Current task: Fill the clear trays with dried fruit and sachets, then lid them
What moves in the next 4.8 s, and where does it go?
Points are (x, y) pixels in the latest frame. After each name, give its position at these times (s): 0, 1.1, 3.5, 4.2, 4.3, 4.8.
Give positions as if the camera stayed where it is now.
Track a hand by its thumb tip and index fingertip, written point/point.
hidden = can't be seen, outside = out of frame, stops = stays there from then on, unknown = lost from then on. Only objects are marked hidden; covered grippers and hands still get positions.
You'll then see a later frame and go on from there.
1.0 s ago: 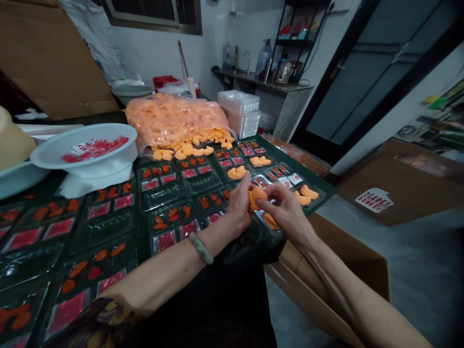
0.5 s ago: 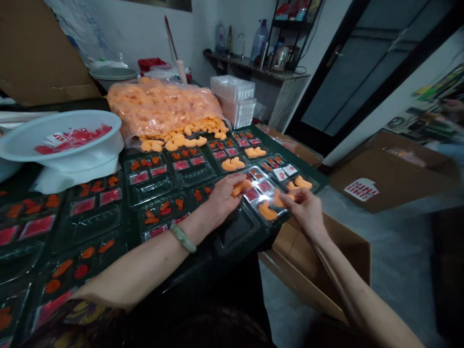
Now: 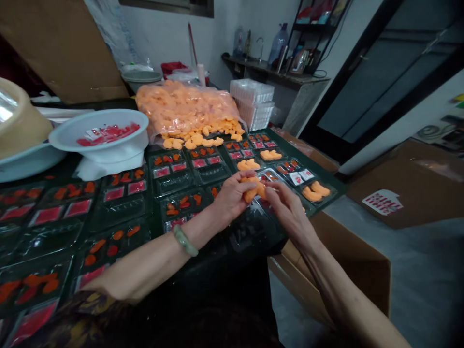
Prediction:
handful of orange wing-shaped pieces: (252, 189) (236, 202) hidden hidden hidden hidden
handful of orange wing-shaped pieces: hidden hidden hidden (178, 168) (175, 169) (147, 174)
orange wing-shaped piece: hidden hidden hidden (203, 158) (207, 154) (198, 177)
left hand: (259, 187)/(254, 176) (247, 211)/(247, 197) unknown
right hand: (269, 191)/(267, 188) (246, 208)/(251, 205) unknown

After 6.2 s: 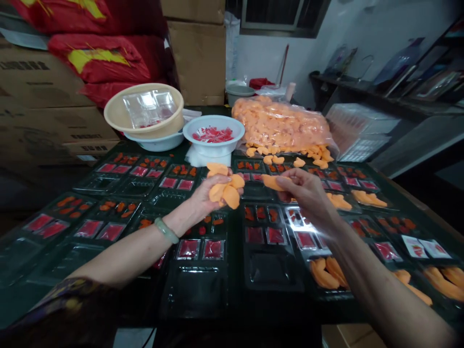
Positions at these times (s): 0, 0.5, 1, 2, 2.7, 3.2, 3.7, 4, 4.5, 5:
handful of orange wing-shaped pieces: (225, 187) (212, 185) (230, 205) (232, 199) (230, 197) (252, 223) (237, 205) (219, 212) (162, 200) hidden
orange wing-shaped piece: (273, 182) (242, 189) hidden hidden (245, 191) stops
orange wing-shaped piece: hidden hidden (254, 166) hidden (256, 188) stops
orange wing-shaped piece: hidden hidden hidden hidden hidden (263, 228) (268, 262) (268, 268) stops
orange wing-shaped piece: hidden hidden hidden hidden hidden hidden hidden (234, 210) (203, 197) (202, 197)
left hand: (230, 181)/(230, 174) (218, 181)/(216, 175) (238, 198)/(237, 190) (232, 174)/(232, 188) (231, 179)/(228, 182) (265, 218)/(255, 207) (238, 193)/(234, 195) (231, 201)/(229, 199) (165, 192)/(165, 179) (202, 181)/(206, 170)
right hand: (274, 180)/(277, 182) (246, 187)/(250, 190) (255, 166)/(260, 173) (228, 199)/(235, 196) (272, 271)/(266, 281) (269, 237)/(276, 234) (270, 272)/(272, 280) (238, 218)/(240, 210) (209, 191)/(203, 193) (202, 181)/(205, 181)

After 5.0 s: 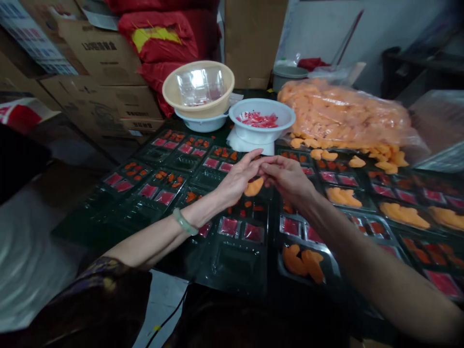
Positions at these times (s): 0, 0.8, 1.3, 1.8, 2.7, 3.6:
orange wing-shaped piece: (292, 183) (292, 183) (292, 183) (293, 184) (296, 185) (310, 175)
orange wing-shaped piece: (304, 183) (304, 183) (304, 183) (304, 183) (304, 183) (324, 178)
orange wing-shaped piece: (248, 181) (251, 182) (251, 182) (263, 189) (247, 182) hidden
orange wing-shaped piece: (254, 187) (260, 209) (260, 205) (269, 183) hidden hidden
left hand: (259, 164)/(262, 153) (250, 192)/(255, 192) (249, 200)/(256, 196) (261, 181)/(263, 179) (291, 183)/(293, 185) (328, 139)/(325, 129)
right hand: (258, 164)/(259, 165) (270, 208)/(260, 211) (273, 213)/(263, 214) (278, 174)/(272, 174) (308, 176)/(306, 177) (417, 200)/(402, 195)

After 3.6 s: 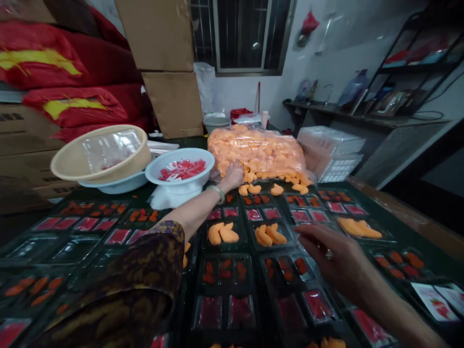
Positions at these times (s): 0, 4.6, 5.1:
left hand: (248, 177)/(244, 167) outside outside
right hand: (302, 240)/(293, 235) outside outside/(43, 343)

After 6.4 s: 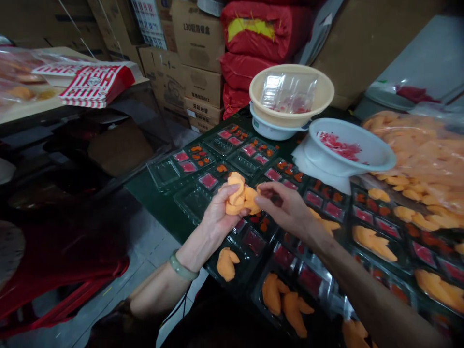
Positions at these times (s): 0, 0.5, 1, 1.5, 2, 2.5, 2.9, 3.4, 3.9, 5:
handful of orange wing-shaped pieces: (240, 196) (243, 198) (231, 191) (211, 192) (199, 206) (189, 209) (190, 212) (192, 211) (201, 214) (206, 188)
orange wing-shaped piece: (227, 263) (227, 263) (227, 263) (226, 267) (218, 241) stops
orange wing-shaped piece: hidden (262, 197) (276, 201) stops
orange wing-shaped piece: hidden hidden (247, 199) (228, 197) (220, 212) (238, 266) (232, 258) (229, 265) (225, 253) (225, 253)
left hand: (240, 186)/(240, 183) (250, 194)/(245, 188) (230, 183)/(233, 179) (206, 183)/(211, 180) (193, 200)/(201, 192) (187, 204)/(196, 193) (189, 208)/(196, 199) (192, 207)/(199, 197) (212, 215)/(203, 208) (218, 180)/(211, 185)
right hand: (260, 194)/(260, 190) (266, 203)/(266, 199) (282, 197)/(275, 199) (233, 258)/(227, 260) (227, 232)/(226, 229) (238, 244)/(247, 252) (237, 244)/(244, 248) (243, 263)/(236, 264) (231, 234)/(235, 232) (236, 162)/(226, 150)

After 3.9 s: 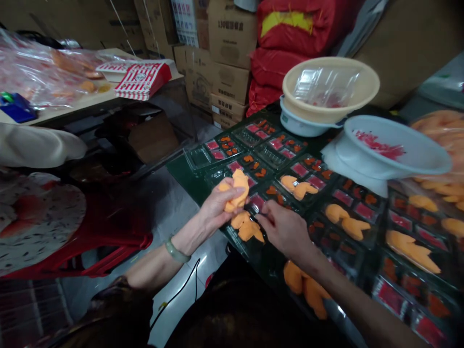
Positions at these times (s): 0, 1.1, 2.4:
handful of orange wing-shaped pieces: (235, 190) (239, 170) (223, 164)
left hand: (247, 191)/(236, 186) (251, 163)/(243, 168) (232, 161)/(229, 156)
right hand: (258, 213)/(261, 213) (264, 152)/(255, 140) (233, 158)/(235, 158)

